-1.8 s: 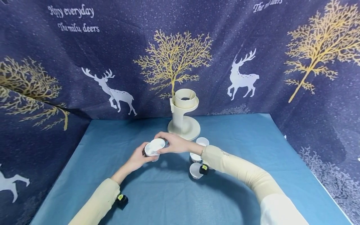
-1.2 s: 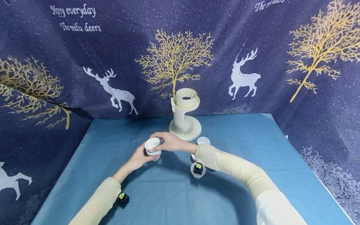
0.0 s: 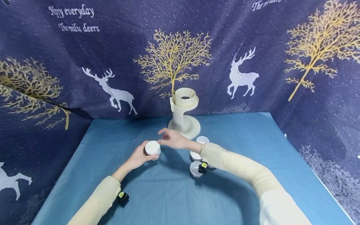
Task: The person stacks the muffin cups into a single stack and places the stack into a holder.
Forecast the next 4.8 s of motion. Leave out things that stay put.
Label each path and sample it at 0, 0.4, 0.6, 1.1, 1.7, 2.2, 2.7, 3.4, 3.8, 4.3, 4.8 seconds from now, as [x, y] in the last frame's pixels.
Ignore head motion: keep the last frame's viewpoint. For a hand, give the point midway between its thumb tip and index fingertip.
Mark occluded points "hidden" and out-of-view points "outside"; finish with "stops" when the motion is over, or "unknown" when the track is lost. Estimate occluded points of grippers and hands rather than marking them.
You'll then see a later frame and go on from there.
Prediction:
white paper muffin cup: [196, 169] [196, 169] [196, 169] [196, 169] [196, 169] [196, 169] [197, 169] [189, 157] [183, 152] [177, 145] [169, 141]
right hand: [157, 139] [169, 139] [172, 141] [174, 153] [190, 164] [194, 168] [196, 171] [188, 159] [181, 154] [175, 147] [167, 141]

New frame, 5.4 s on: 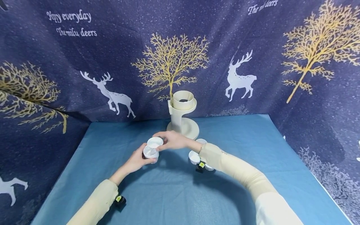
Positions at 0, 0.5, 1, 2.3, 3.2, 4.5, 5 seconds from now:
white paper muffin cup: [155, 144] [152, 147] [149, 149] stops
right hand: [153, 144] [149, 147] [147, 150] [167, 140] [197, 140] [200, 144] [199, 145]

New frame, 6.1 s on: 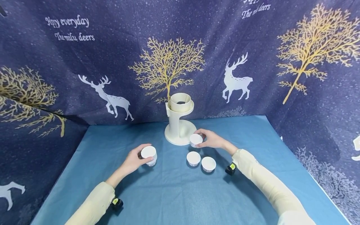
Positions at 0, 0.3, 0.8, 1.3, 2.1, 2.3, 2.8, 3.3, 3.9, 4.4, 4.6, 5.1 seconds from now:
white paper muffin cup: [196, 140] [193, 140] [189, 140] [179, 141] [177, 142] [175, 143] [170, 143] [162, 146] [158, 148] [149, 150] [148, 151] [146, 150]
right hand: [194, 141] [191, 141] [187, 140] [178, 141] [175, 142] [173, 143] [168, 144] [160, 146] [156, 148] [148, 150] [146, 151] [144, 151]

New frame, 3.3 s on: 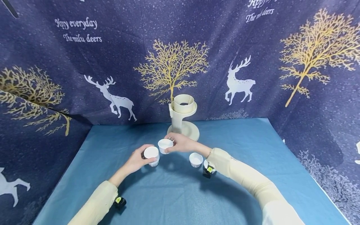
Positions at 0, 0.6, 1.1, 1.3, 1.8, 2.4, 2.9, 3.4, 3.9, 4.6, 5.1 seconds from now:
white paper muffin cup: [165, 146] [162, 147] [153, 149] [151, 150] [149, 149] [151, 151] stops
right hand: [164, 146] [159, 148] [152, 150] [150, 151] [147, 151] [148, 152] [149, 153] [151, 152] [162, 147] [182, 142] [193, 144]

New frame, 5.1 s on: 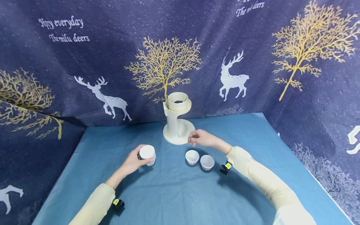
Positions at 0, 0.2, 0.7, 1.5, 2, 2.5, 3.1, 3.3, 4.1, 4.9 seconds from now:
white paper muffin cup: [192, 157] [192, 157] [192, 157] [192, 157] [192, 157] [192, 157] [191, 156] [190, 156] [188, 152] [178, 147]
right hand: [188, 141] [191, 143] [197, 147] [193, 154] [192, 157] [191, 158] [190, 158] [190, 158] [187, 152] [178, 148]

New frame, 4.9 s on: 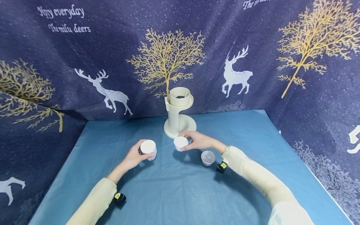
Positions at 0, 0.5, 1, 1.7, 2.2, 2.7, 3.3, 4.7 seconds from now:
white paper muffin cup: [181, 143] [175, 142] [166, 141] [153, 140] [149, 143] [147, 146] stops
right hand: [180, 145] [173, 144] [164, 142] [151, 142] [147, 144] [145, 147] [146, 148] [179, 145]

